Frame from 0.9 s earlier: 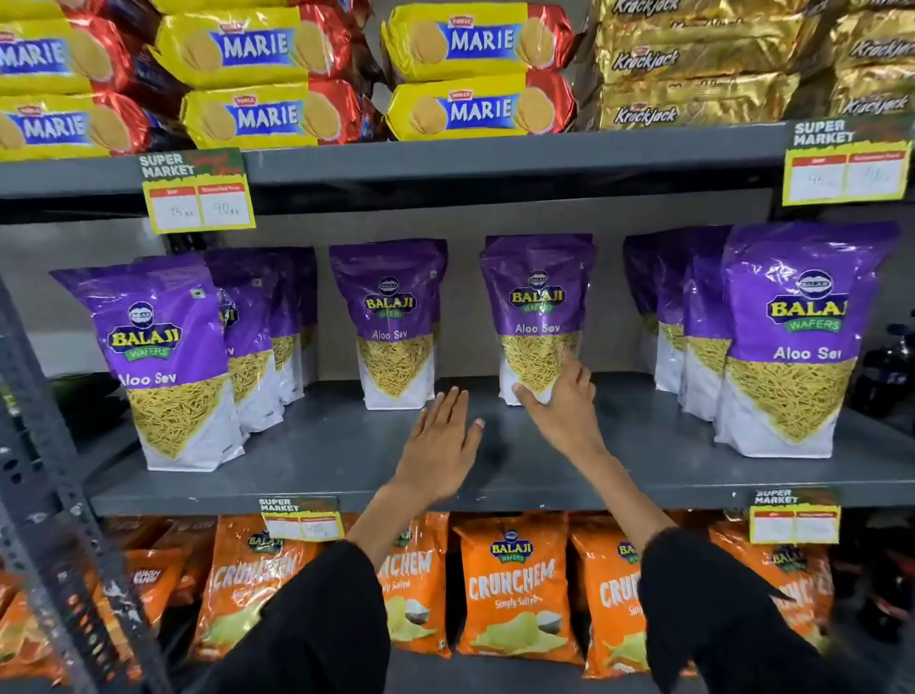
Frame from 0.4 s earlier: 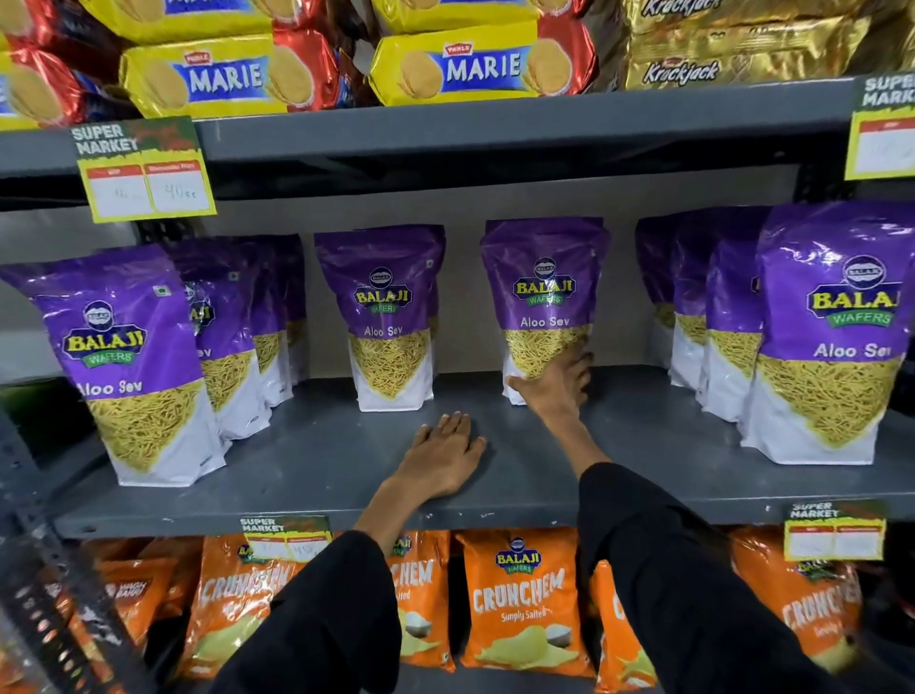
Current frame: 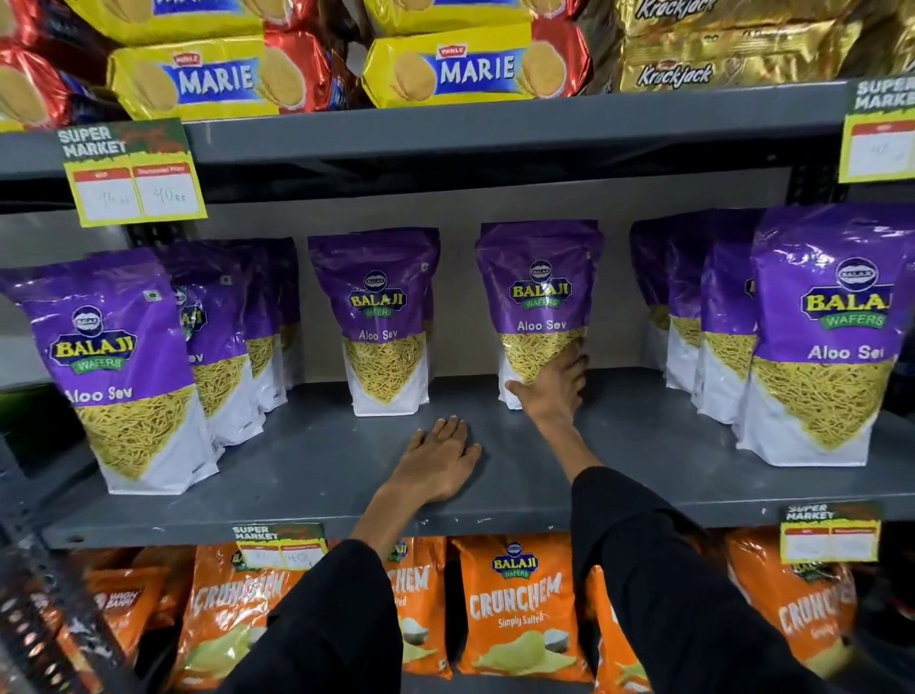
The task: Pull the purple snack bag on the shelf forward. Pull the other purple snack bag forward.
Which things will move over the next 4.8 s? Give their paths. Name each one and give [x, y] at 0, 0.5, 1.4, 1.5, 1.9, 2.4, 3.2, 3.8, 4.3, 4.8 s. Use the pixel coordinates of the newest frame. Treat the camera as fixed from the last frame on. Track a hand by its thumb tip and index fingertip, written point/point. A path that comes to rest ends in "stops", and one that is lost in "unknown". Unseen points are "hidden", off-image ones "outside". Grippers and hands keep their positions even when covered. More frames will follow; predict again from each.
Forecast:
purple Balaji Aloo Sev bag: [540, 315] [547, 327] [571, 350] [572, 351] [575, 353] [570, 347] stops
left hand: [475, 444]/[462, 418] [476, 444]/[461, 417] [474, 445]/[462, 421] [475, 445]/[463, 421] [476, 450]/[466, 425] [475, 449]/[463, 423] [474, 448]/[465, 425] [380, 453]/[376, 434] [304, 450]/[304, 429] [307, 451]/[305, 425]
right hand: [504, 388]/[583, 345] [512, 407]/[598, 357] [526, 450]/[626, 394] [526, 453]/[625, 396] [564, 420]/[631, 394] [532, 418]/[624, 386] [533, 416]/[618, 383] [432, 432]/[452, 404] [342, 394]/[425, 362] [338, 399]/[426, 351]

